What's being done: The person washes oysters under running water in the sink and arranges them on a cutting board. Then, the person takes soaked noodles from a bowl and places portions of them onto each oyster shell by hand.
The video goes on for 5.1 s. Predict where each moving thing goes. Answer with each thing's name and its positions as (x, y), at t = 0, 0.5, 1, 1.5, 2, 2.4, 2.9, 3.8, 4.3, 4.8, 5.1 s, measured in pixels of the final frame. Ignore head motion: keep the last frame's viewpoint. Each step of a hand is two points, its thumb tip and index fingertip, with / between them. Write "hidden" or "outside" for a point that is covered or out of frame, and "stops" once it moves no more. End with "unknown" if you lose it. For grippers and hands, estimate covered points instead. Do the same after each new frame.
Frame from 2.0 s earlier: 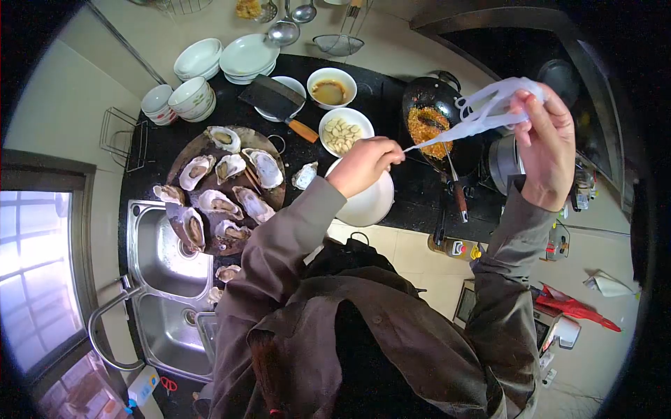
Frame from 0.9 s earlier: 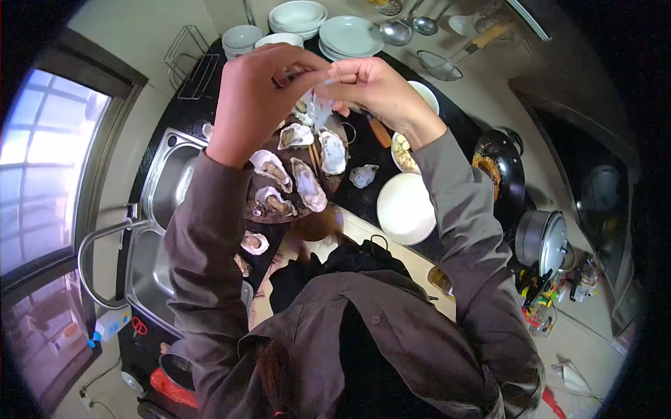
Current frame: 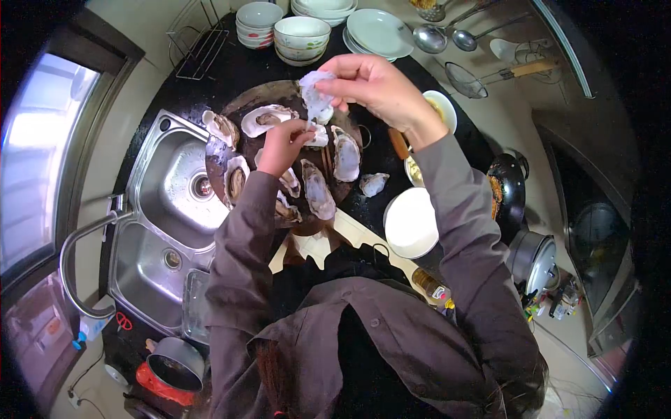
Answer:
bunch of translucent glass noodles: (317, 96) (310, 121) (304, 132) stops
left hand: (310, 137)/(309, 130) (303, 133)/(305, 126) (291, 144)/(291, 134) (295, 146)/(287, 134) stops
right hand: (320, 87)/(313, 87) (307, 117)/(306, 117) (311, 133)/(309, 127) (311, 133)/(305, 129) (315, 134)/(307, 126) (316, 134)/(309, 127) (316, 135)/(311, 127) (316, 139)/(310, 134) (320, 138)/(313, 135) stops

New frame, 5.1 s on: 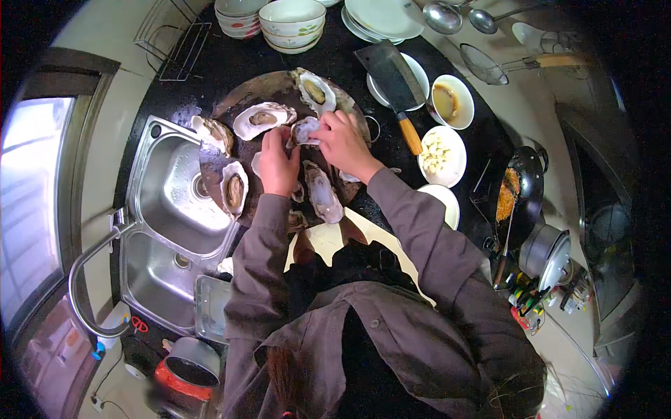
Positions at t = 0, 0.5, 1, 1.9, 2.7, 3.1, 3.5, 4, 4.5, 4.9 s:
bunch of translucent glass noodles: hidden hidden hidden hidden (509, 266) (545, 290) (563, 307) (566, 297) (539, 269) (522, 271)
left hand: (298, 148)/(287, 131) (296, 148)/(288, 132) (298, 148)/(288, 131) (413, 220)/(419, 209) (448, 241)/(447, 235) (433, 233)/(440, 225) (503, 273)/(512, 262) (436, 235)/(446, 228) (469, 234)/(474, 234) (536, 278)/(538, 280)
right hand: (323, 141)/(316, 139) (320, 141)/(312, 137) (322, 139)/(310, 129) (428, 223)/(429, 222) (545, 298)/(544, 294) (583, 340)/(585, 334) (593, 345)/(595, 338) unknown

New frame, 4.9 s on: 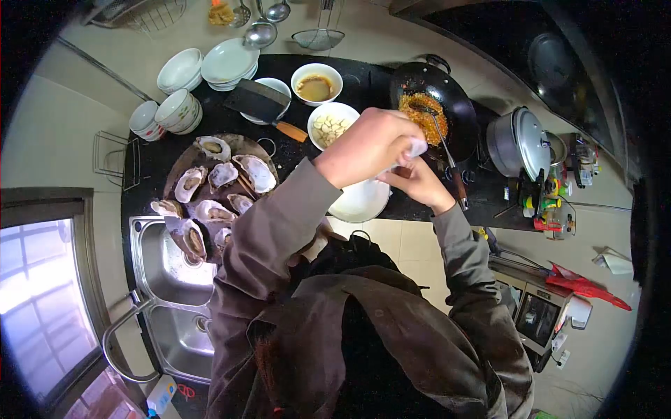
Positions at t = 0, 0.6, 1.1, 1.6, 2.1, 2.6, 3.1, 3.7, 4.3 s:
bunch of translucent glass noodles: (411, 152) (438, 145) (476, 137) (527, 138) (451, 141) (453, 149) (466, 142) (296, 130) (166, 178)
left hand: (407, 139)/(417, 141) (386, 170)/(395, 154) (371, 187)/(373, 192) (345, 197)/(345, 198) (382, 180)/(391, 168) (357, 192)/(358, 195) (355, 185)/(352, 188) (307, 155)/(302, 138) (173, 181)/(174, 178)
right hand: (383, 178)/(380, 173) (463, 141)/(455, 137) (525, 128)/(516, 116) (601, 136)/(592, 114) (489, 130)/(479, 125) (485, 140)/(477, 139) (505, 135)/(498, 128) (291, 116)/(285, 118) (157, 173)/(161, 174)

